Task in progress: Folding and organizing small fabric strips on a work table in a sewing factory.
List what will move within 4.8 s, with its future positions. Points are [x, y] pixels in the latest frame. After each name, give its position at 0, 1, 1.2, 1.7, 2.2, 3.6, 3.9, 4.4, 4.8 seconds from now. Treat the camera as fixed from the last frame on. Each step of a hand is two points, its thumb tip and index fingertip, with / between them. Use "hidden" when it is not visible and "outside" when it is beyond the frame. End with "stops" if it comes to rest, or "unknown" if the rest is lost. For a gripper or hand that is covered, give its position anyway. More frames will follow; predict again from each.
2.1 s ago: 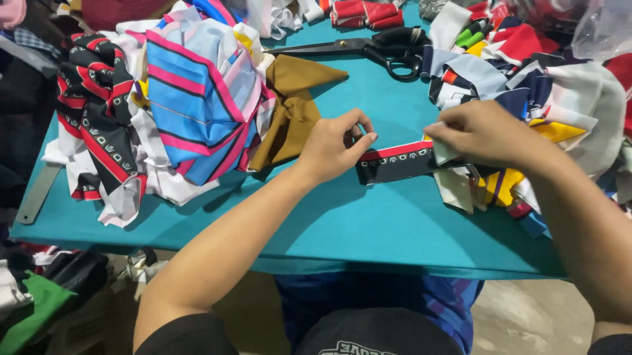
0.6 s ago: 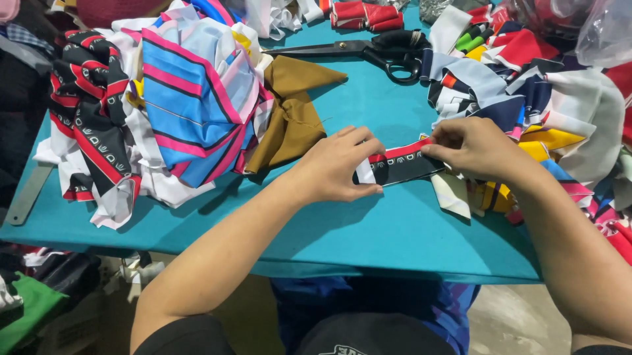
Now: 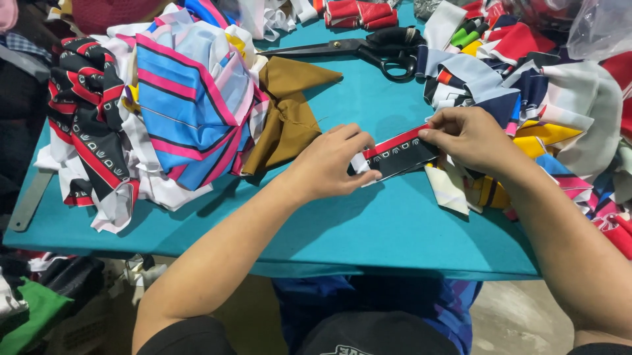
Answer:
black and red patterned fabric strip: [397, 155] [396, 153] [396, 149] [420, 141] [412, 136] [382, 155] [386, 156] [383, 150] [386, 149]
left hand: [378, 179]/[371, 153] [368, 162]/[373, 149] [361, 158]/[371, 150] [435, 161]/[453, 116] [419, 202]/[421, 141] [381, 144]/[383, 138] [378, 145]/[380, 140] [388, 133]/[394, 126] [390, 133]/[396, 130]
right hand: [420, 134]/[424, 138] [421, 134]/[421, 129] [424, 131]/[424, 125] [427, 131]/[423, 117] [429, 125]/[425, 120] [390, 147]/[389, 147] [402, 142]/[408, 136] [396, 139]/[398, 117] [404, 152]/[421, 160]

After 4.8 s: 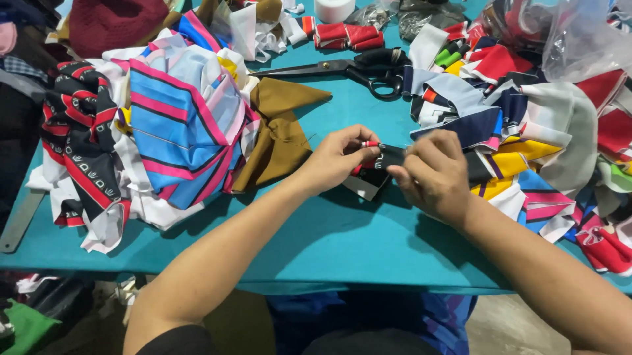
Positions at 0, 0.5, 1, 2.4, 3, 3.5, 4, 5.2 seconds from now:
black and red patterned fabric strip: [373, 166] [374, 156] [380, 153] [370, 160] [373, 158] [377, 161] stops
left hand: [377, 150]/[382, 147] [372, 143]/[378, 138] [386, 149]/[387, 131] [374, 157]/[382, 151] [380, 150]/[385, 151] [381, 156]/[385, 152] [379, 156]/[383, 154] [377, 157]/[379, 151]
right hand: [390, 169]/[408, 176] [386, 158]/[405, 111] [393, 145]/[388, 138] [386, 154]/[380, 149] [391, 145]/[393, 124] [390, 148]/[385, 145] [392, 156]/[389, 146] [390, 155]/[381, 143]

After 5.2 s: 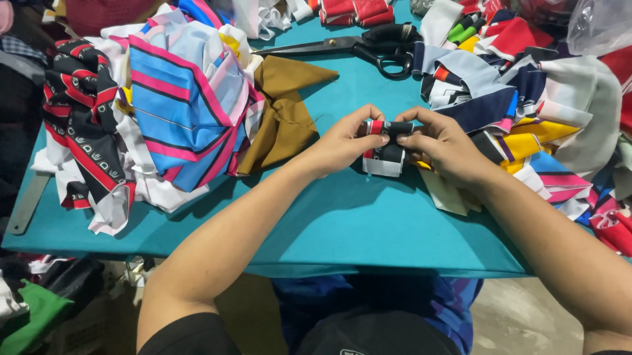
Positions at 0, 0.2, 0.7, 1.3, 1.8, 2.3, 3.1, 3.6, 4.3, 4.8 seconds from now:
black and red patterned fabric strip: [386, 146] [385, 143] [380, 150] [391, 135] [390, 137] [382, 133] [407, 108] [624, 47] hidden hidden
left hand: [383, 139]/[385, 132] [380, 137]/[382, 130] [382, 133]/[381, 131] [384, 142]/[391, 134] [379, 137]/[382, 126] [389, 142]/[388, 122] [404, 101]/[404, 99] [495, 110]/[491, 114] [486, 118]/[490, 110] [470, 100]/[479, 74]
right hand: [397, 137]/[388, 124] [400, 136]/[390, 118] [404, 143]/[384, 128] [398, 138]/[394, 128] [406, 147]/[393, 126] [392, 134]/[387, 126] [412, 119]/[413, 103] outside [541, 89]/[552, 64] [496, 80]/[516, 125]

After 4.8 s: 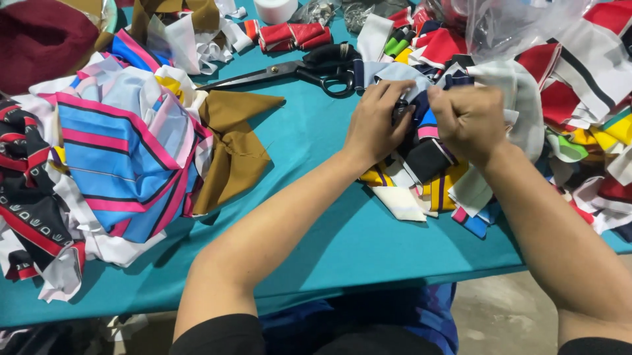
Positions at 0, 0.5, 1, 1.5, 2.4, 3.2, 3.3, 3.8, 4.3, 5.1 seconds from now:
white fabric strip: hidden hidden hidden hidden [334, 136] [315, 116] [318, 118] [329, 140] [329, 130] [334, 147]
red fabric strip with white edges: hidden hidden hidden hidden [349, 117] [358, 106] [357, 106] [352, 101] [357, 100] [344, 118]
left hand: [411, 108]/[414, 83] [410, 95]/[412, 92] [400, 73]/[405, 62] [393, 54]/[385, 55] [326, 146]/[316, 147] [292, 124]/[298, 113] [296, 126]/[302, 110] [325, 145]/[319, 112] [306, 126]/[311, 105] [321, 148]/[323, 121]
right hand: [427, 89]/[453, 129] [422, 88]/[419, 71] [417, 99]/[435, 97] [417, 96]/[416, 90] [354, 155]/[344, 120] [385, 105]/[376, 103] [378, 108]/[372, 101] [350, 142]/[342, 111] [370, 119]/[363, 114] [347, 155]/[335, 147]

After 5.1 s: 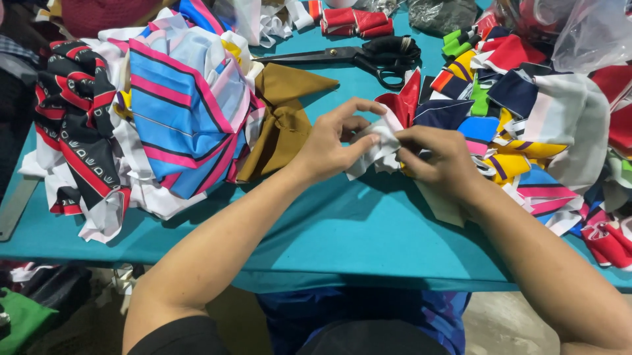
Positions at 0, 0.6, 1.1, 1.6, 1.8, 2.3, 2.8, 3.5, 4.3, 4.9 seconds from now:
white fabric strip: [377, 141] [393, 137] [351, 110] [278, 34] stops
red fabric strip with white edges: [403, 102] [403, 102] [403, 102] [403, 102] [403, 102] [393, 107] [398, 132] [375, 145] [402, 140] [395, 137]
left hand: [375, 137]/[385, 110] [386, 139]/[383, 131] [350, 124]/[344, 117] [357, 113]/[347, 119] [353, 116]/[346, 118] [372, 130]/[359, 110] [362, 146]/[371, 145] [342, 123]/[338, 139] [394, 140]/[402, 141] [382, 130]/[392, 110]
right hand: [397, 148]/[388, 138] [386, 154]/[394, 133] [359, 117]/[352, 116] unknown

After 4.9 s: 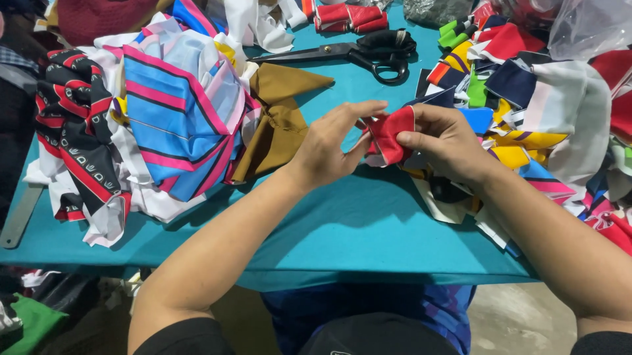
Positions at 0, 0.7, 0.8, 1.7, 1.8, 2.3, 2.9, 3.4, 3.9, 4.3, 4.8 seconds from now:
red fabric strip with white edges: [390, 135] [389, 139] [389, 139] [380, 124] [377, 119] [375, 149] [371, 144] [377, 155] [379, 152] [379, 145] [381, 142]
left hand: [376, 129]/[385, 108] [382, 140]/[385, 138] [380, 133]/[383, 144] [368, 117]/[373, 141] [363, 112]/[371, 134] [367, 117]/[358, 76] [335, 111]/[335, 89] [353, 145]/[364, 134] [389, 157]/[378, 148] [374, 137]/[377, 142] [387, 146]/[379, 150]
right hand: [395, 138]/[387, 129] [391, 147]/[381, 110] [390, 148]/[380, 111] [374, 149]/[372, 137] [376, 146]/[373, 134] [373, 156]/[369, 161] [386, 147]/[382, 149] [388, 148]/[387, 149] [386, 139]/[383, 145] [396, 143]/[380, 139] [379, 149]/[375, 140]

